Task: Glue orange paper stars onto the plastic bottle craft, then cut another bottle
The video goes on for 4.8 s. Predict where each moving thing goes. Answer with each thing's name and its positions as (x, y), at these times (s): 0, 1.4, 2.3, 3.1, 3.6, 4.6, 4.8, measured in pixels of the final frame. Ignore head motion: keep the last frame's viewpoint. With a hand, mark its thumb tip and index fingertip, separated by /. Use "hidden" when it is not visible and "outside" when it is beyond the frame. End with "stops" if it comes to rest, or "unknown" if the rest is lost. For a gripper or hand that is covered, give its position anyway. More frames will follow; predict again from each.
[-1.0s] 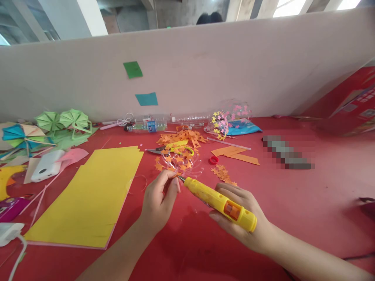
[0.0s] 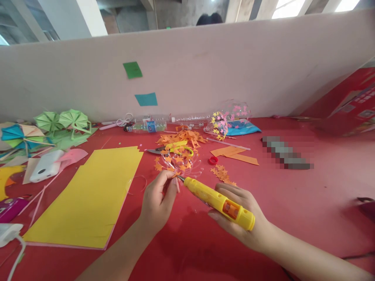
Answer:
yellow hot glue gun: (219, 203) (195, 225) stops
cut plastic bottle craft with orange stars: (179, 162) (179, 162) (179, 162) (179, 162) (179, 162) (183, 169) (183, 169)
orange paper star: (176, 175) (197, 203) hidden (186, 193) (187, 191) stops
left hand: (175, 179)/(177, 186) (195, 205)/(193, 213) (166, 180)/(166, 178) (182, 190)/(189, 187) (184, 192)/(193, 187) (184, 189)/(191, 188) (184, 188)/(189, 192)
right hand: (208, 209)/(220, 215) (205, 205)/(198, 204) (193, 197)/(192, 201) (192, 194)/(190, 196) (192, 196)/(191, 199) (190, 190)/(187, 190) (191, 190)/(185, 189)

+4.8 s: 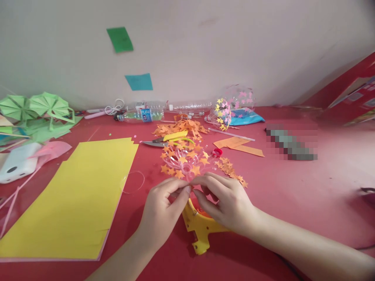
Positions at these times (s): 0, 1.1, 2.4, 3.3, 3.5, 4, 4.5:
orange paper star: (192, 188) (184, 177) stops
orange paper star: hidden hidden (220, 165) (204, 209) (203, 206) (203, 209) (159, 169)
left hand: (190, 187)/(194, 190) (180, 182)/(182, 174) (178, 184)/(182, 187) (199, 208)/(197, 215) (200, 207)/(197, 214) (196, 208)/(197, 220) (153, 174)/(155, 179)
right hand: (198, 189)/(192, 188) (228, 160)/(220, 160) (223, 166)/(220, 168) (211, 213)/(207, 213) (208, 211)/(203, 211) (214, 210)/(209, 213) (217, 232)/(205, 225)

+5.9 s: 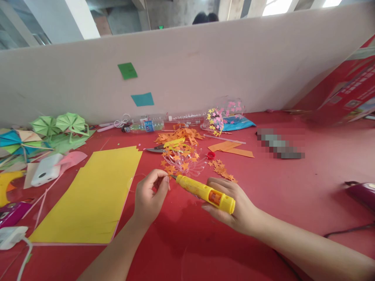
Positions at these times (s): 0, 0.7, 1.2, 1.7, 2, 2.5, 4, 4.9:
yellow hot glue gun: (204, 194) (204, 194) (195, 207) (195, 217) stops
orange paper star: (171, 173) (171, 173) (164, 175) (189, 190) (195, 201) hidden (195, 182) (192, 177)
left hand: (166, 177)/(168, 184) (166, 177)/(168, 184) (160, 177)/(163, 183) (186, 188)/(185, 196) (194, 197)/(192, 207) (186, 188)/(187, 175) (191, 192)/(196, 183) (185, 189)/(190, 175)
right hand: (201, 203)/(211, 207) (200, 203)/(213, 208) (195, 213)/(198, 212) (201, 198)/(199, 199) (200, 200)/(198, 202) (206, 179)/(206, 185) (199, 181)/(198, 184) (212, 170)/(207, 172)

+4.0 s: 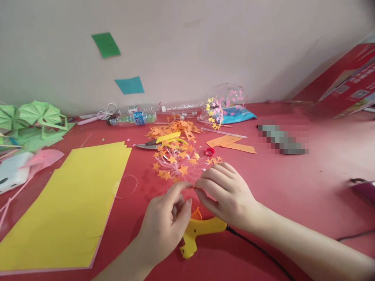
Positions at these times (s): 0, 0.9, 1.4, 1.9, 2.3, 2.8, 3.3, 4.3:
yellow hot glue gun: (196, 229) (196, 229) (196, 229) (196, 229) (196, 229) (196, 229) (186, 228) (210, 216)
orange paper star: hidden hidden hidden (214, 163) (205, 174) (186, 200) (153, 178) (167, 180)
left hand: (188, 200)/(195, 188) (181, 197)/(187, 180) (168, 188)/(164, 193) (166, 193)/(168, 208) (188, 206)/(192, 216) (183, 204)/(183, 217) (151, 183)/(154, 192) (163, 186)/(164, 199)
right hand: (198, 186)/(197, 191) (214, 175)/(209, 177) (215, 164)/(215, 165) (213, 160)/(211, 165) (216, 188)/(208, 192) (202, 216)/(190, 209) (206, 235)/(199, 225) (202, 224)/(218, 226)

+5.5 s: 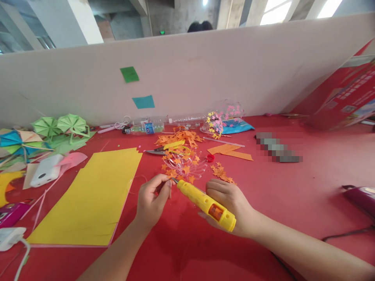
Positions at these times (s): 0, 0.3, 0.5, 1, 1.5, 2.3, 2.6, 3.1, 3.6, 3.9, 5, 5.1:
yellow hot glue gun: (206, 205) (206, 204) (204, 203) (190, 218) (199, 217) stops
orange paper star: (172, 176) (172, 175) (170, 176) (174, 180) (196, 195) (207, 179) (204, 182) (201, 184) (200, 182) (198, 180) (192, 178) (192, 178)
left hand: (170, 181)/(170, 190) (169, 180)/(169, 191) (169, 181)/(171, 191) (171, 180)/(171, 192) (191, 196)/(188, 206) (200, 179)/(197, 172) (193, 180)/(198, 178) (193, 183)/(199, 181) (193, 184)/(200, 181) (194, 182)/(198, 181) (186, 177)/(190, 174) (186, 176)/(190, 175)
right hand: (198, 210)/(214, 214) (196, 210)/(213, 214) (197, 208)/(215, 213) (197, 225)/(196, 213) (209, 197)/(206, 198) (213, 178)/(209, 182) (209, 183)/(206, 188) (207, 188)/(204, 190) (207, 183)/(203, 185) (207, 183)/(201, 184) (221, 171)/(211, 169) (221, 171)/(210, 170)

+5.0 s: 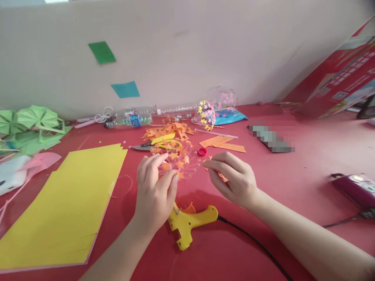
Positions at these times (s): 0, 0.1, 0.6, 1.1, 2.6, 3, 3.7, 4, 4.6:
yellow hot glue gun: (187, 222) (187, 222) (187, 222) (187, 222) (187, 222) (175, 216) (218, 206) (205, 204) (217, 204)
orange paper star: hidden hidden hidden (205, 162) (178, 194) (158, 179) (152, 170) (155, 172) (161, 176)
left hand: (174, 177)/(178, 173) (175, 175)/(178, 174) (169, 177)/(171, 166) (172, 191)/(181, 187) (171, 193)/(179, 203) (150, 179)/(161, 185) (149, 173)/(160, 180) (191, 206)/(194, 221) (155, 177)/(162, 189)
right hand: (213, 168)/(201, 167) (213, 169)/(201, 169) (211, 160)/(210, 160) (211, 167)/(212, 171) (198, 212)/(182, 203) (192, 225)/(182, 211) (210, 210)/(207, 199) (192, 209)/(207, 211) (201, 209)/(214, 218)

